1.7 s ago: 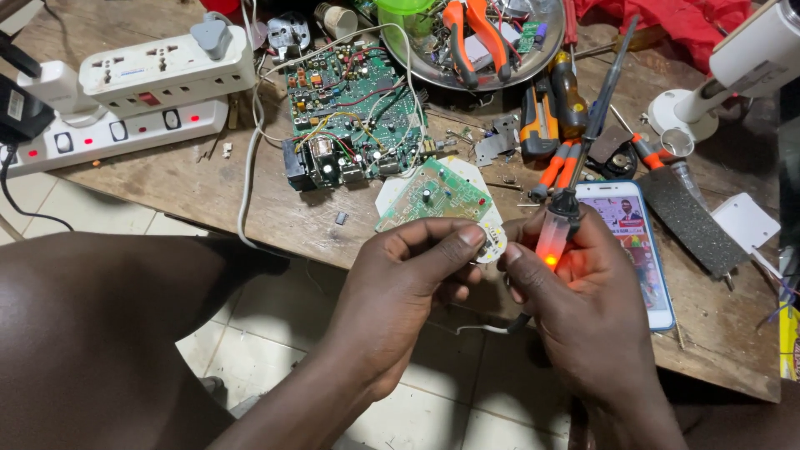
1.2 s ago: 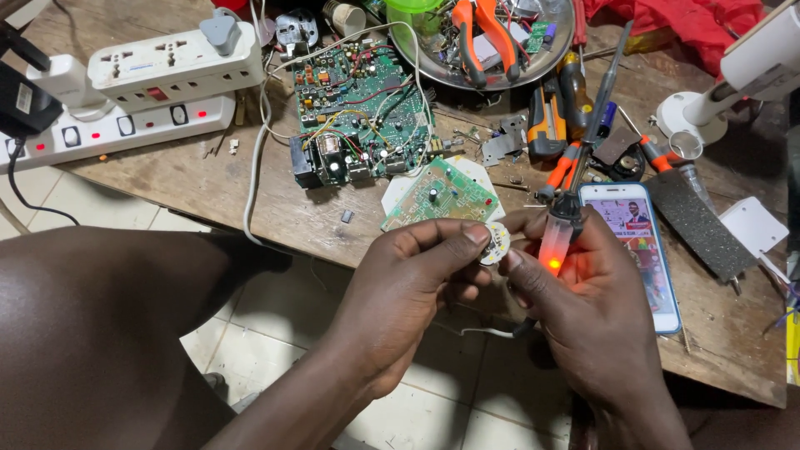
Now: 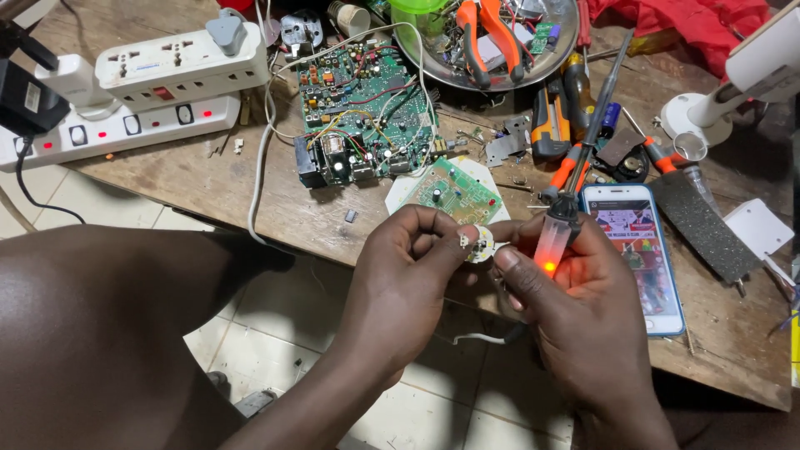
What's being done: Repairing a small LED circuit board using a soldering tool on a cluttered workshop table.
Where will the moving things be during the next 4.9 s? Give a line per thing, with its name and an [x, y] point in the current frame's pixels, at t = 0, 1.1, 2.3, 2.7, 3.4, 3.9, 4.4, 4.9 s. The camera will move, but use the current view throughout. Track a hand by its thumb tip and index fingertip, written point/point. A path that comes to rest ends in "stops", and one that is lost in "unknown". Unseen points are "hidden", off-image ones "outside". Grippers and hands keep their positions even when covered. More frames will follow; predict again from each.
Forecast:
soldering iron with glowing red handle: [564, 210] [566, 213] [578, 203] [568, 211] [581, 224] [571, 234] [556, 239] [563, 221]
left hand: [471, 230]/[460, 244] [484, 250]/[470, 246] [471, 226]/[474, 207] [476, 226]/[476, 214] [491, 245]/[490, 219] [484, 238]/[495, 211] [474, 249]/[494, 208] [476, 256]/[497, 218]
right hand: [497, 256]/[502, 231] [501, 252]/[520, 235] [507, 243]/[523, 221] [496, 252]/[517, 232] [506, 244]/[525, 232] [501, 250]/[522, 241] [493, 258]/[514, 250] [493, 259]/[520, 246]

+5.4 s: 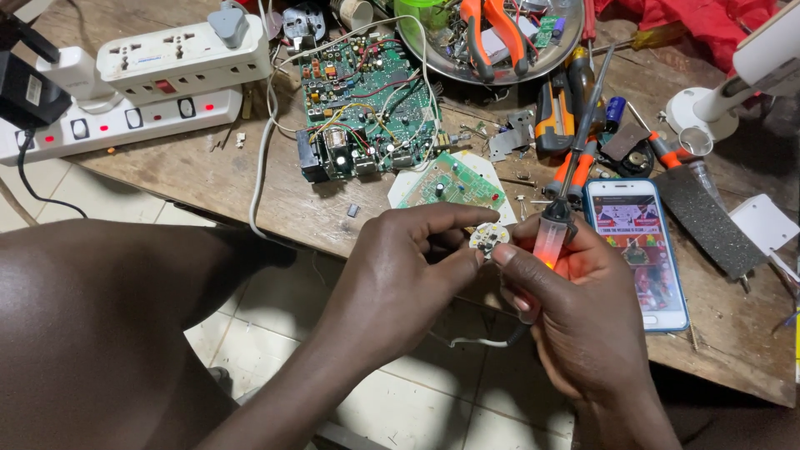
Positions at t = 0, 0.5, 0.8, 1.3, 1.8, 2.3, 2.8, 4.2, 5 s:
soldering iron with glowing red handle: [558, 212] [561, 212] [578, 231] [546, 279] [540, 275] [541, 276] [541, 276] [538, 277] [547, 272]
small round white LED board: [489, 240] [489, 238] [451, 198] [408, 166] [415, 174] stops
left hand: [475, 250]/[500, 219] [480, 249]/[501, 216] [445, 218]/[460, 173] [399, 184]/[419, 139] [406, 193]/[428, 147] [404, 197]/[429, 148] [405, 201]/[430, 151] [408, 202]/[427, 151] [406, 197]/[421, 149]
right hand: [495, 252]/[515, 243] [497, 251]/[517, 242] [572, 252]/[533, 248] [539, 311]/[542, 317] [531, 305]/[532, 309] [530, 309]/[523, 296] [532, 308]/[527, 281] [534, 310]/[534, 276] [553, 303]/[558, 266]

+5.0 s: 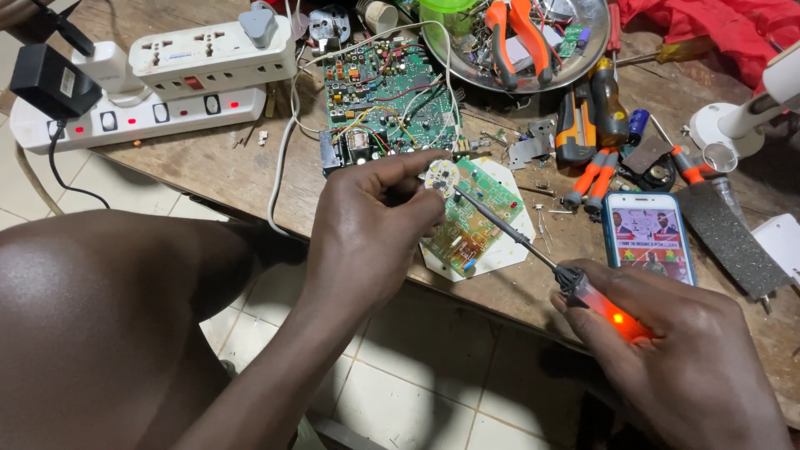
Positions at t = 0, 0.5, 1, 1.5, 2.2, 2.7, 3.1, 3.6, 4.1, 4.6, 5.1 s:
soldering iron with glowing red handle: [569, 279] [564, 279] [566, 278] [571, 275] [570, 274] [577, 274] [602, 250] [612, 231] [616, 232] [589, 272] [568, 278]
small round white LED board: [441, 179] [445, 180] [447, 180] [448, 178] [451, 177] [450, 174] [501, 214] [553, 255] [555, 254] [453, 157] [451, 158]
left hand: [433, 199]/[449, 151] [437, 197]/[456, 155] [438, 199]/[452, 156] [442, 195]/[450, 155] [444, 194]/[454, 156] [447, 189]/[449, 151] [499, 231]/[503, 190] [543, 269]/[548, 235] [539, 266]/[545, 238] [440, 172]/[447, 129] [438, 176]/[447, 137]
right hand: [574, 310]/[580, 274] [569, 308]/[569, 271] [571, 303]/[575, 272] [573, 305]/[581, 269] [577, 302]/[582, 273] [581, 302]/[588, 265] [576, 271]/[569, 263] [571, 263]/[575, 236] [568, 262]/[575, 243] [579, 296]/[568, 293] [559, 308]/[559, 286]

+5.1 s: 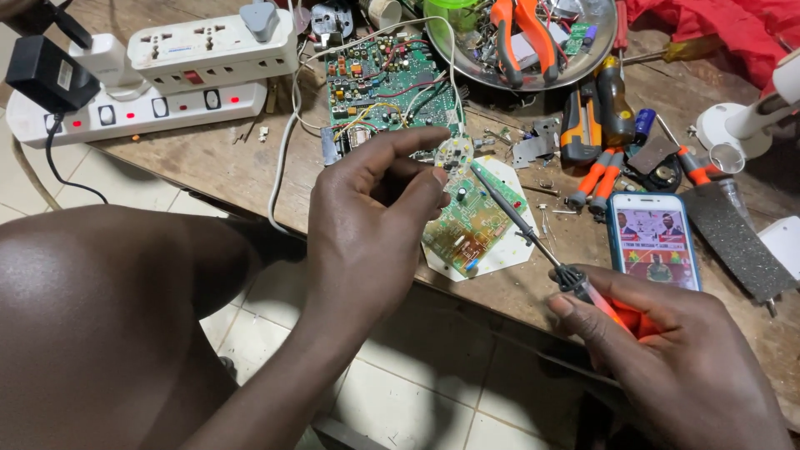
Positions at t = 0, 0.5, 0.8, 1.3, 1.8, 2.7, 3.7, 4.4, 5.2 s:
soldering iron with glowing red handle: [570, 279] [568, 278] [565, 276] [561, 276] [561, 277] [628, 233] [677, 222] [601, 219] [578, 217]
small round white LED board: [454, 156] [460, 162] [462, 161] [457, 159] [460, 165] [550, 251] [599, 246] [519, 212] [509, 213]
left hand: [439, 174]/[449, 134] [445, 180]/[462, 144] [446, 190]/[469, 151] [446, 179]/[452, 145] [447, 189]/[463, 155] [534, 265]/[539, 235] [569, 231]/[580, 204] [499, 205]/[518, 191] [501, 211]/[495, 199]
right hand: [560, 309]/[561, 286] [559, 307]/[566, 282] [554, 303]/[560, 287] [551, 305]/[552, 309] [550, 303]/[554, 315] [585, 260]/[584, 231] [622, 246]/[632, 225] [578, 249]/[590, 228] [565, 243]/[584, 219]

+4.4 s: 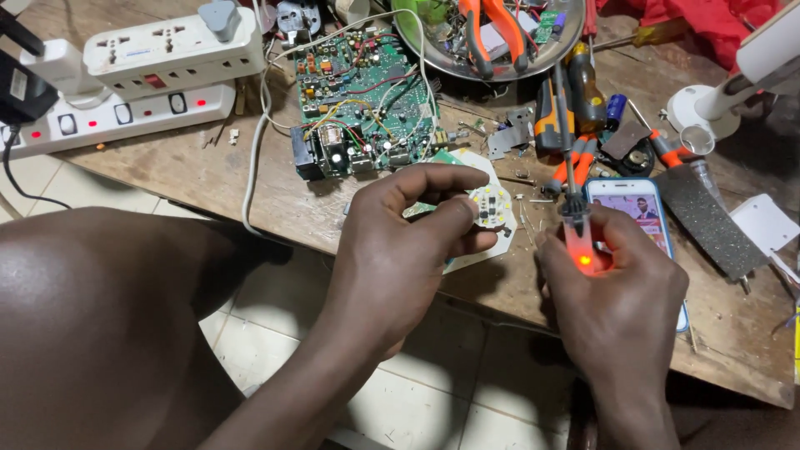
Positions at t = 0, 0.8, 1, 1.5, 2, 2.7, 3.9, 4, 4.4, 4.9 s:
soldering iron with glowing red handle: [574, 209] [553, 207] [556, 205] [571, 202] [564, 206] [564, 225] [531, 263] stops
small round white LED board: [489, 206] [479, 207] [479, 208] [483, 208] [481, 207] [469, 187] [416, 156] stops
left hand: [469, 199]/[487, 184] [471, 205]/[465, 194] [471, 202]/[470, 196] [471, 203]/[471, 195] [476, 206]/[476, 194] [462, 191]/[465, 165] [408, 165]/[413, 136] [409, 167]/[414, 138] [413, 171]/[418, 143] [406, 170]/[414, 142]
right hand: [553, 239]/[564, 218] [541, 234]/[559, 209] [542, 230]/[556, 213] [557, 232]/[569, 208] [550, 234]/[569, 209] [541, 244]/[538, 239] [517, 291]/[519, 272] [519, 291]/[520, 268] stops

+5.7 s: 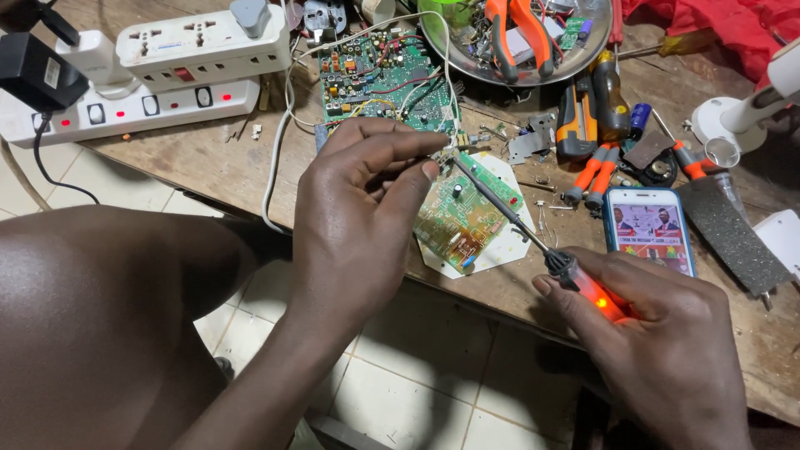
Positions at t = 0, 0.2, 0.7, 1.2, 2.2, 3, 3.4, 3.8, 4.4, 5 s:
soldering iron with glowing red handle: [559, 262] [560, 261] [560, 261] [560, 262] [563, 260] [597, 239] [597, 237] [603, 283] [575, 283] [573, 282]
small round white LED board: [442, 157] [443, 158] [442, 158] [443, 162] [449, 159] [524, 250] [520, 235] [442, 168] stops
left hand: [428, 163]/[446, 141] [428, 163]/[446, 139] [430, 157]/[441, 134] [435, 160]/[440, 138] [438, 160]/[442, 142] [511, 235]/[525, 228] [516, 239]/[523, 212] [442, 170]/[447, 143] [447, 178]/[446, 152] [447, 181]/[452, 163]
right hand: [550, 289]/[564, 261] [552, 286]/[564, 260] [550, 285]/[568, 255] [548, 286]/[561, 260] [552, 284]/[566, 258] [555, 268]/[561, 241] [556, 263]/[561, 251] [589, 313]/[604, 284] [565, 312]/[586, 285] [560, 314]/[581, 282]

